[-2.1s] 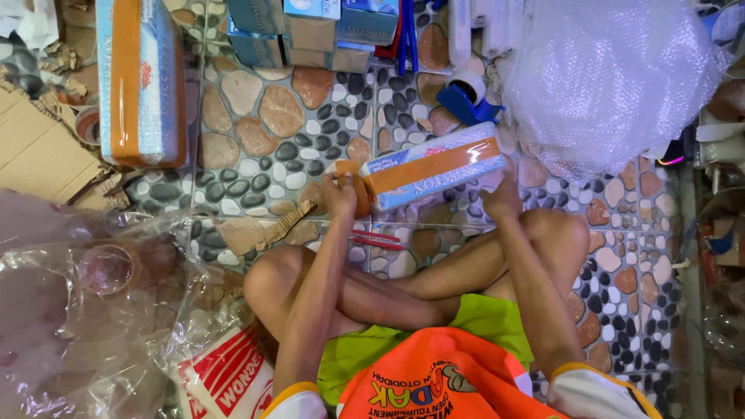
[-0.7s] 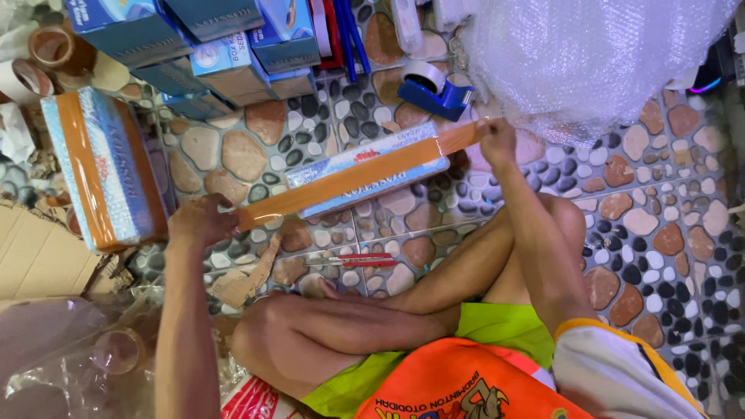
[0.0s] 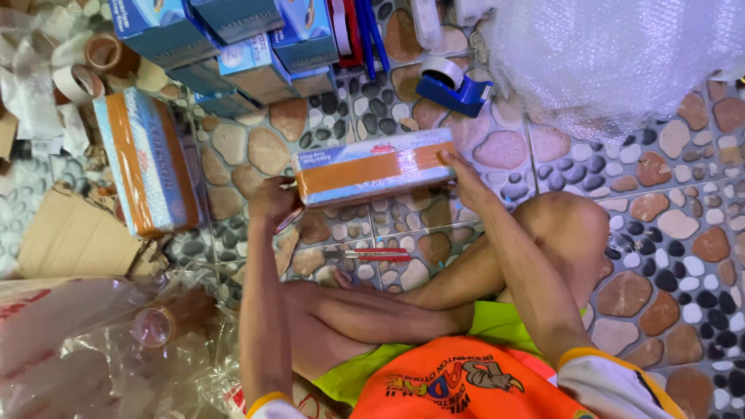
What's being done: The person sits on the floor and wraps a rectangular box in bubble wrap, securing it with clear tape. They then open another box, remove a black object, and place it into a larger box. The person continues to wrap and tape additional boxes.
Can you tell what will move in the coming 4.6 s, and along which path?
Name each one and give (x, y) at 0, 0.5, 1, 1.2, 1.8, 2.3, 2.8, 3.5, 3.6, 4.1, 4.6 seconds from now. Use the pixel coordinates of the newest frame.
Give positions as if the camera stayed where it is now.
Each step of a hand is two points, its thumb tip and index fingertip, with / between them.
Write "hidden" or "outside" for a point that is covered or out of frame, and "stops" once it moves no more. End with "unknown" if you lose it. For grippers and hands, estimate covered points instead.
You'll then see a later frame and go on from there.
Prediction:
bubble-wrapped blue box with brown tape: (375, 170) (409, 169) (390, 188) (409, 188) (402, 184) (402, 184) (402, 184) (402, 175) (385, 180) (107, 150) (99, 141)
brown packing tape roll: (285, 212) (376, 220) (466, 156) (464, 150) (319, 246) (330, 235) (326, 251) (308, 261) stops
red utility knife: (377, 254) (377, 254) (377, 254) (377, 254) (377, 254) (384, 273) (349, 245) (372, 256) stops
left hand: (304, 190)/(294, 184) (398, 174)/(380, 142) (482, 128)/(474, 107) (462, 149)/(455, 123) (344, 221)/(319, 228) (349, 222)/(335, 220) (326, 230)/(319, 230) (344, 189)/(328, 192) (336, 199)/(286, 182) (137, 209)/(67, 230) (158, 203)/(90, 238)
right hand: (435, 143)/(453, 150) (405, 225)/(452, 153) (484, 148)/(474, 145) (485, 149)/(476, 147) (473, 178)/(479, 181) (403, 281)/(407, 268) (379, 268)/(357, 242) (467, 143)/(476, 140) (459, 150)/(463, 143) (425, 186)/(424, 182) (375, 157)/(370, 139)

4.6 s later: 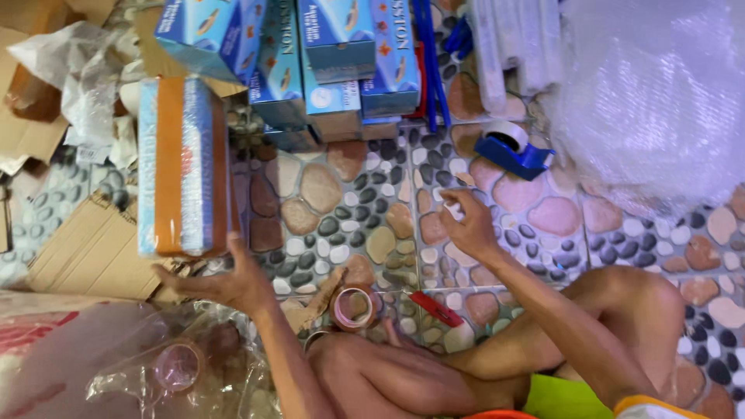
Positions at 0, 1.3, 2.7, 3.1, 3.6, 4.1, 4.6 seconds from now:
bubble-wrapped blue box with brown tape: (183, 165) (248, 175) stops
blue Rosston aquarium filter box: hidden (395, 242) (515, 282) (525, 266) (541, 303) (529, 307) (528, 309)
black plastic filter tray: hidden hidden hidden hidden hidden (518, 308) (552, 314)
left hand: (226, 234)/(155, 267) (380, 247)/(402, 235) (508, 310)/(500, 303) (529, 286)/(513, 292) (537, 335)/(515, 291) (529, 344)/(512, 326) (505, 352)/(495, 303)
right hand: (445, 212)/(442, 193) (459, 268)/(445, 261) (518, 277)/(515, 278) (537, 315)/(532, 292) (597, 347)/(588, 334) (547, 331)/(576, 283) (583, 370)/(573, 335)

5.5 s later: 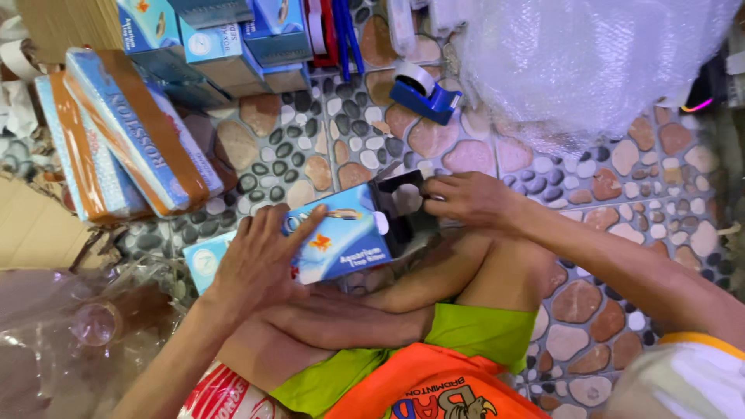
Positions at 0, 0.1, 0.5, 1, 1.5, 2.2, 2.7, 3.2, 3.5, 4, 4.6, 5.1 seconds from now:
blue Rosston aquarium filter box: (291, 244) (246, 250) (188, 258) (183, 253) (184, 244) stops
black plastic filter tray: (400, 209) (367, 203) (335, 201) (367, 168) (360, 174) (362, 174) (368, 179) stops
black plastic filter lid: hidden (349, 210) (330, 201) (367, 165) (333, 140) (302, 115) stops
blue corrugated hose: hidden hidden hidden hidden hidden hidden (341, 2) (348, 86) (375, 185) (316, 317) (376, 355) (378, 275)
red and white Wonder packet: (221, 398) (221, 398) (221, 398) (221, 398) (221, 398) (221, 398) (221, 398) (221, 398) (221, 398) (221, 398) (221, 398) (224, 413)
left hand: (303, 293)/(322, 206) (259, 280)/(277, 207) (219, 286)/(218, 220) (227, 280)/(193, 215) (353, 249)/(352, 239) (357, 243)/(351, 228) (349, 247)/(343, 247) (364, 235)/(360, 229) (355, 298)/(357, 274) (315, 303)/(299, 283) (385, 369)/(388, 316) (242, 378)/outside
right hand: (432, 217)/(429, 207) (409, 190)/(410, 191) (414, 171)/(408, 173) (415, 141)/(414, 128) (366, 163)/(349, 115) (383, 202)/(372, 195) (362, 57)/(357, 42) (374, 191)/(384, 186) (378, 280)/(389, 262) (335, 327)/(319, 302) (391, 349)/(369, 350) (383, 295)/(392, 280)

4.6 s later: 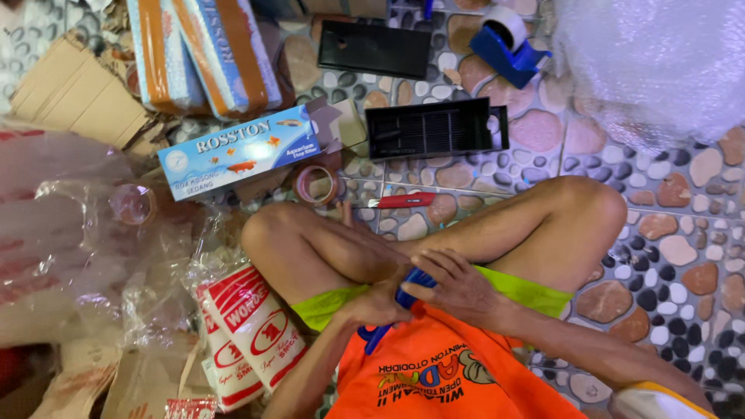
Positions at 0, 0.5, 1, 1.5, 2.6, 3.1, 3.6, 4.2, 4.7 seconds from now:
black plastic filter lid: (374, 49) (374, 49) (374, 49) (374, 49) (374, 49) (374, 49) (368, 49) (433, 132) (432, 134)
blue corrugated hose: (402, 297) (416, 226) (405, 196) (423, 105) (413, 144) (425, 138) (447, 137) hidden hidden
red and white Wonder packet: (256, 324) (247, 317) (250, 212) (413, 131) (432, 140) (432, 146) (447, 153) hidden hidden
left hand: (405, 313)/(417, 267) (267, 290)/(195, 312) (266, 221)/(214, 223) (418, 138)/(413, 147) (450, 180)/(438, 128) (436, 174)/(434, 125) (433, 164)/(438, 125) (435, 152)/(427, 129) (424, 185)/(407, 160)
right hand: (419, 293)/(401, 286) (417, 245)/(429, 233) (378, 220)/(382, 197) (436, 130)/(447, 113) (436, 139)/(436, 133) (450, 154)/(450, 142) (395, 87)/(384, 21) (469, 166)/(455, 102) (466, 162)/(446, 106)

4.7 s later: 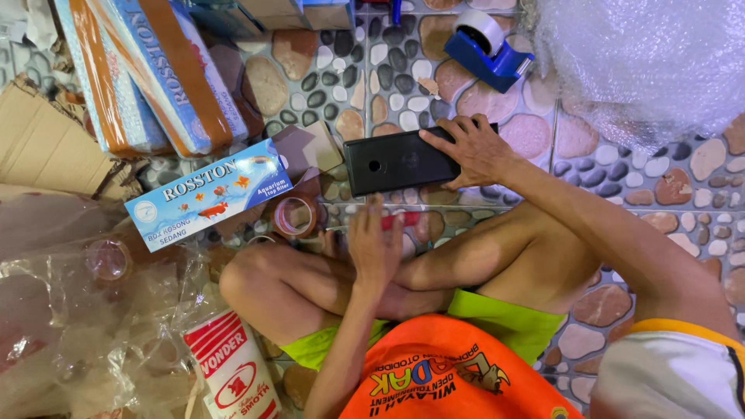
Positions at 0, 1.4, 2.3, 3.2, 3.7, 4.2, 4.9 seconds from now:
blue Rosston aquarium filter box: (209, 194) (200, 196) (233, 268) (321, 233) (338, 268) (348, 257) (344, 278)
black plastic filter tray: (413, 163) (405, 144) (482, 180) (390, 138) (380, 193) (385, 201) hidden
black plastic filter lid: (407, 159) (400, 140) (469, 186) hidden hidden hidden hidden
left hand: (401, 219)/(381, 195) (291, 204)/(282, 136) (402, 233)/(384, 167) (425, 197)/(335, 167) (433, 243)/(331, 190) (422, 259)/(370, 186) (370, 244)/(358, 244)
right hand: (446, 187)/(420, 131) (418, 179)/(415, 113) (508, 227)/(432, 162) (352, 228)/(388, 187) (429, 160)/(488, 111) (384, 165)/(392, 145) (371, 245)/(365, 223)

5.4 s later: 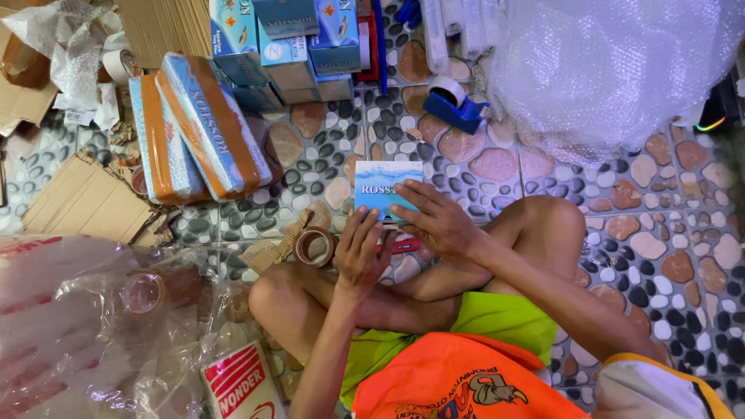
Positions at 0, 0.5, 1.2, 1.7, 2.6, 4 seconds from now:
blue Rosston aquarium filter box: (388, 192) (390, 193) (401, 178) (371, 128) (250, 237) (250, 237)
single bubble wrap sheet: hidden hidden hidden hidden (357, 163) (372, 174)
pile of bubble wrap sheets: (605, 76) (605, 76) (605, 76) (605, 76) (554, 72) (604, 59)
left hand: (394, 233)/(383, 223) (384, 229)/(392, 223) (410, 230)/(357, 205) (392, 176)/(343, 138) (341, 192)/(319, 175) (400, 214)/(376, 179)
right hand: (401, 227)/(389, 208) (400, 222)/(390, 207) (404, 210)/(408, 187) (513, 139)/(524, 93) (334, 252)/(327, 236) (510, 113)/(517, 82)

